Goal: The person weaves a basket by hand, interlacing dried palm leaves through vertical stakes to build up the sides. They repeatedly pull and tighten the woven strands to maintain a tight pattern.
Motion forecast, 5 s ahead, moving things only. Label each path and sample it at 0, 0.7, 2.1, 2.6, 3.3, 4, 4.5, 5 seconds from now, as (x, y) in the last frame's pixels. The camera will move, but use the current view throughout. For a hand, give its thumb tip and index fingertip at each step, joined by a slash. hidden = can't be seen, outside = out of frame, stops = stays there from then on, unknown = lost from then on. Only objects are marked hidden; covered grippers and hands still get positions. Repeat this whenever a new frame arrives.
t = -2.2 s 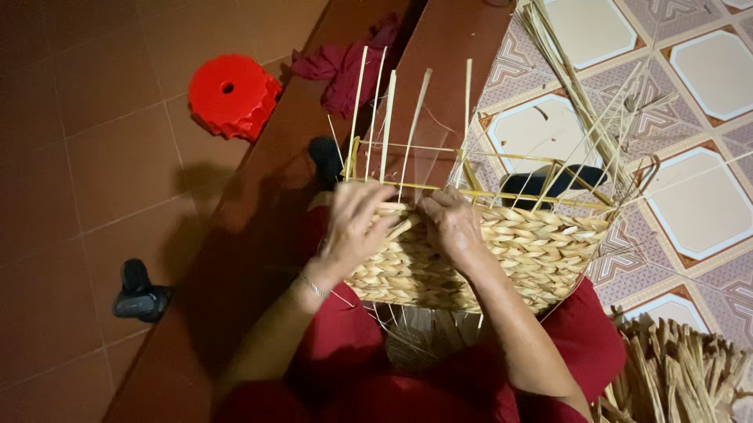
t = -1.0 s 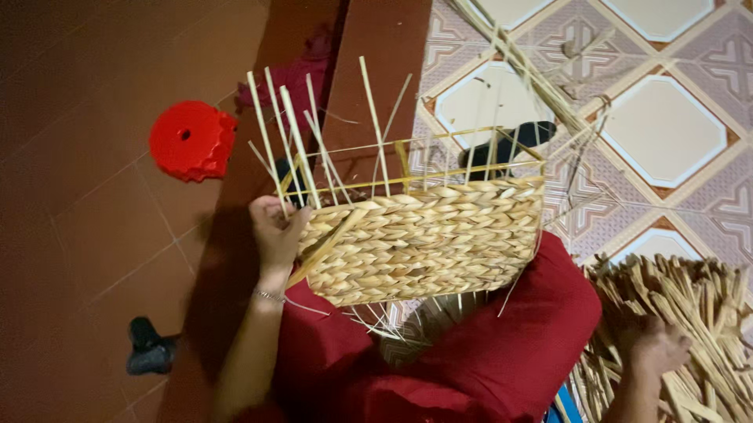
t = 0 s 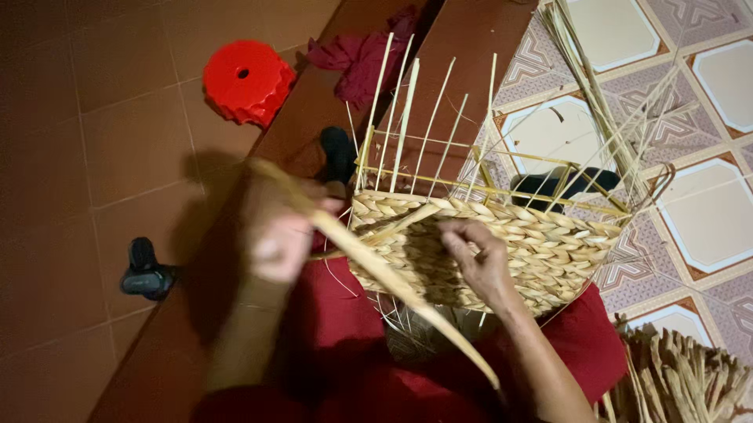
long dried palm leaf strand: (371, 264) (313, 216) (338, 195) (332, 231) (342, 201) (276, 201) (288, 124) (210, 169)
short dried palm leaf strand: (376, 235) (396, 226) (305, 232) (271, 264) (329, 243) (243, 240) (309, 234) (326, 234)
left hand: (255, 231)/(285, 206) (414, 202)/(411, 200) (403, 196)/(408, 171) (376, 215)/(392, 214) (350, 206)/(339, 195) (362, 220)/(362, 205) (392, 186)/(399, 157) (375, 220)/(384, 226)
right hand: (445, 239)/(439, 231) (435, 216)/(439, 212) (431, 206)/(434, 203) (417, 194)/(417, 195) (414, 193)/(425, 194) (415, 197)/(408, 192) (417, 201)/(428, 206) (407, 188)/(410, 193)

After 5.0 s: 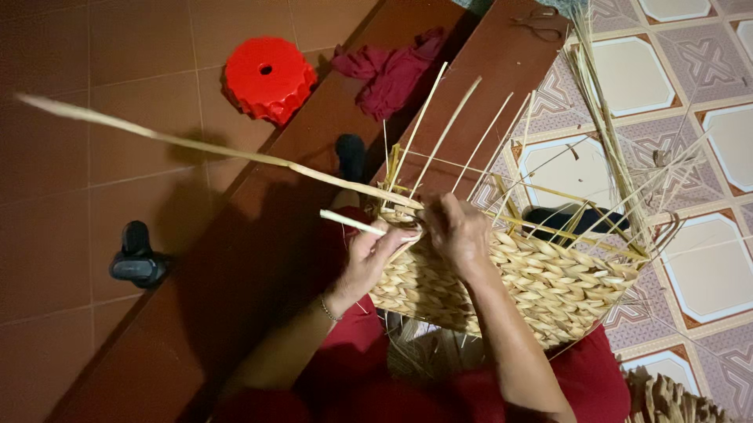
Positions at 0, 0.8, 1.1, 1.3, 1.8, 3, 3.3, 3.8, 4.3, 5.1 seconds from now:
long dried palm leaf strand: (235, 154) (291, 206) (293, 207) (289, 210) hidden (364, 207) (279, 136) (344, 74) (348, 68) (344, 78)
short dried palm leaf strand: (352, 237) (388, 243) (286, 179) (322, 165) (326, 157) (372, 231) (303, 207) (371, 211) (345, 228) (345, 228)
left hand: (396, 228)/(403, 235) (384, 257)/(371, 231) (364, 210)/(367, 198) (397, 212)/(402, 194) (393, 209)/(401, 215) (367, 243)/(360, 229) (390, 211)/(391, 201) (366, 186)/(362, 195) (395, 188)/(400, 162) (389, 198)/(392, 192)
right hand: (430, 200)/(431, 206) (415, 207)/(426, 202) (435, 216)/(414, 203) (423, 206)/(420, 208) (426, 195)/(422, 200) (402, 210)/(405, 196) (408, 204)/(415, 200) (416, 199)/(429, 187) (416, 202)/(431, 190) (414, 214)/(411, 187)

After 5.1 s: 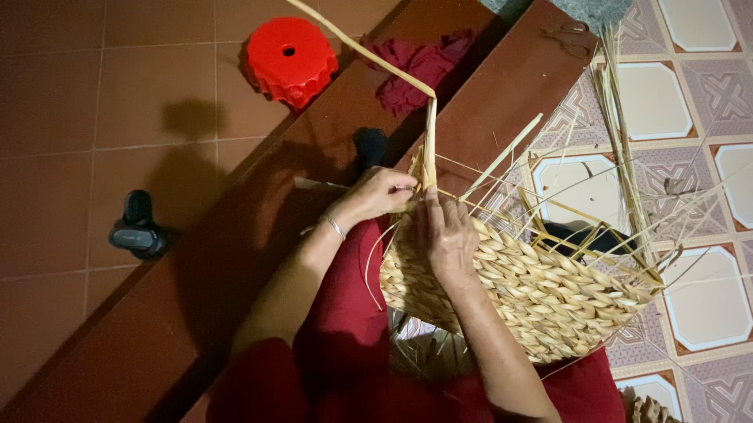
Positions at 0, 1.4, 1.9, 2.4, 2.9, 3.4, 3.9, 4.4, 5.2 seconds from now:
long dried palm leaf strand: (382, 65) (531, 291) (483, 249) (452, 229) (377, 148) (322, 136) (323, 111) (452, 301) (479, 307)
short dried palm leaf strand: (382, 217) (382, 217) (382, 217) (382, 217) (382, 217) (382, 217) (382, 217) (382, 217) (327, 202)
left hand: (407, 193)/(410, 186) (410, 198)/(414, 183) (386, 174)/(393, 171) (395, 163)/(393, 163) (374, 156)/(365, 147) (316, 123)/(350, 142) (326, 125)/(350, 135) (421, 293)/(427, 271) (407, 214)/(404, 209)
right hand: (433, 211)/(435, 184) (446, 214)/(446, 211) (437, 224)/(442, 214) (447, 217)/(452, 201) (445, 239)/(444, 233) (414, 238)/(396, 197) (415, 240)/(392, 205) (437, 228)/(435, 224) (455, 232)/(462, 235)

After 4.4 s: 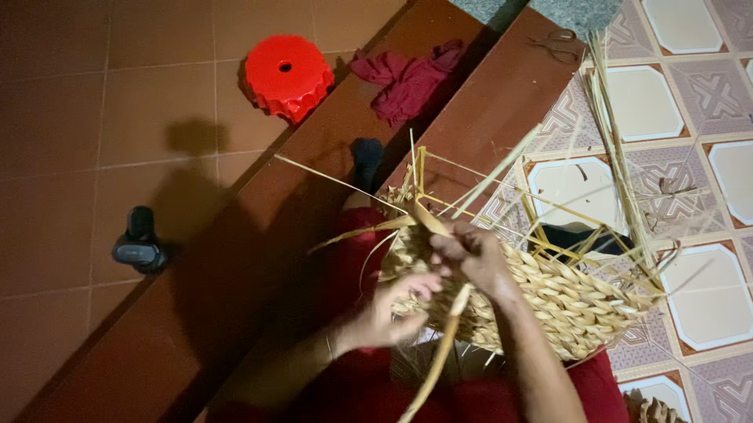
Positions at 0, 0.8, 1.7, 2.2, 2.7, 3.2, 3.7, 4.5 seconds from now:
long dried palm leaf strand: (455, 311) (482, 317) (481, 317) (481, 316) (481, 313) (486, 309) (484, 309) (365, 278)
short dried palm leaf strand: (362, 230) (328, 214) (337, 193) (340, 184) (344, 164) (330, 237) (341, 157) (401, 173)
left hand: (424, 304)/(430, 282) (409, 224)/(406, 219) (410, 208)/(407, 200) (412, 208)/(407, 198) (404, 207)/(404, 196) (402, 206)/(402, 205) (403, 196)/(403, 196) (423, 219)/(426, 213)
right hand: (439, 238)/(437, 233) (457, 242)/(465, 244) (455, 243)/(464, 241) (457, 242)/(466, 238) (457, 241)/(466, 235) (466, 235)/(465, 238) (468, 234)/(467, 240) (381, 263)/(388, 265)

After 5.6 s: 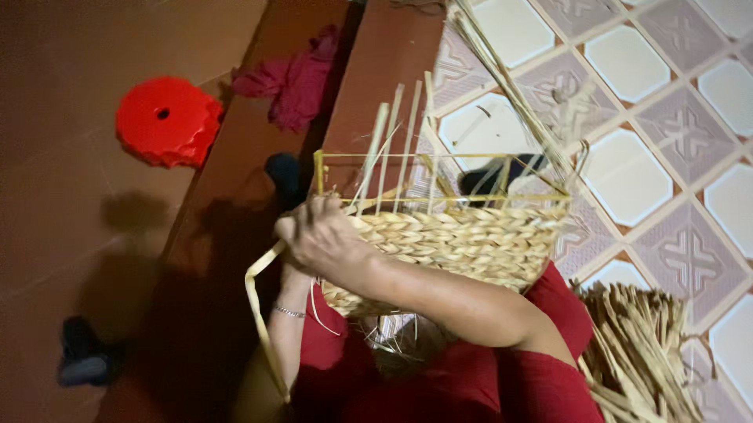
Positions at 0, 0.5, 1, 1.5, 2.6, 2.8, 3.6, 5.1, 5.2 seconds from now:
long dried palm leaf strand: (252, 288) (262, 290) (249, 270) (238, 272) (456, 270) (466, 245) (470, 267) (427, 247) (427, 247)
short dried palm leaf strand: (371, 202) (344, 230) (390, 217) (383, 228) hidden hidden hidden hidden hidden
left hand: (319, 224)/(323, 222) (328, 221)/(325, 221) (317, 214)/(311, 208) (313, 192)/(308, 194) (344, 223)/(346, 212) (346, 223)/(346, 217) (354, 202)/(358, 205) (291, 187)/(287, 180) (289, 205)/(287, 200)
right hand: (308, 240)/(313, 230) (302, 266)/(312, 271) (437, 226)/(441, 223) (431, 245)/(439, 235) (364, 224)/(367, 206) (371, 208)/(390, 208) (410, 233)/(398, 222) (477, 239)/(493, 239) (523, 238)/(542, 236)

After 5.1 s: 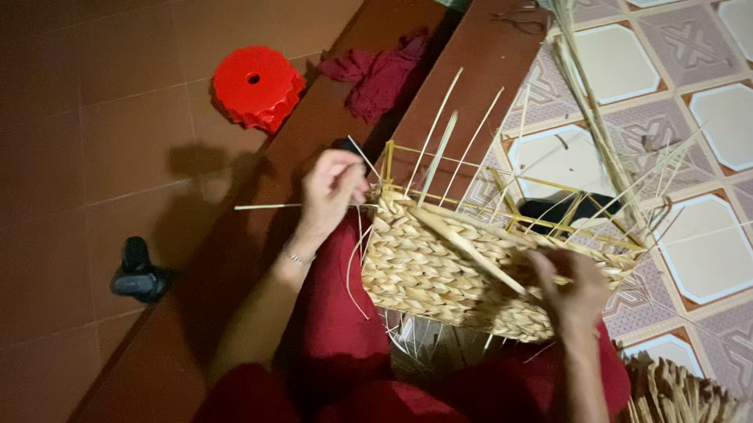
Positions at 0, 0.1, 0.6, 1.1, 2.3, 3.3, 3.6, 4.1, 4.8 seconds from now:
woven rectangular basket: (494, 261) (494, 261) (483, 258) (466, 264) (429, 243) (504, 274) (506, 271) (500, 268) (499, 273)
long dried palm leaf strand: (476, 256) (476, 256) (476, 256) (476, 256) (476, 256) (449, 238) (455, 253) (496, 285) (570, 221)
dried palm leaf strand: hidden hidden hidden hidden hidden (561, 280) (555, 264) (539, 273) (488, 260)
left hand: (359, 174)/(357, 167) (353, 191)/(352, 186) (365, 197)/(379, 198) (358, 206)/(364, 202) (338, 198)/(339, 189) (423, 217)/(424, 212) (418, 235)/(411, 233) (425, 194)/(429, 176) (436, 240)/(432, 220)
right hand: (534, 262)/(552, 265) (586, 271)/(608, 274) (577, 271)/(597, 262) (579, 258)/(600, 245) (638, 379)/(659, 387) (461, 223)/(471, 224) (436, 218)/(450, 212) (449, 244)/(465, 225) (507, 210)/(514, 218)

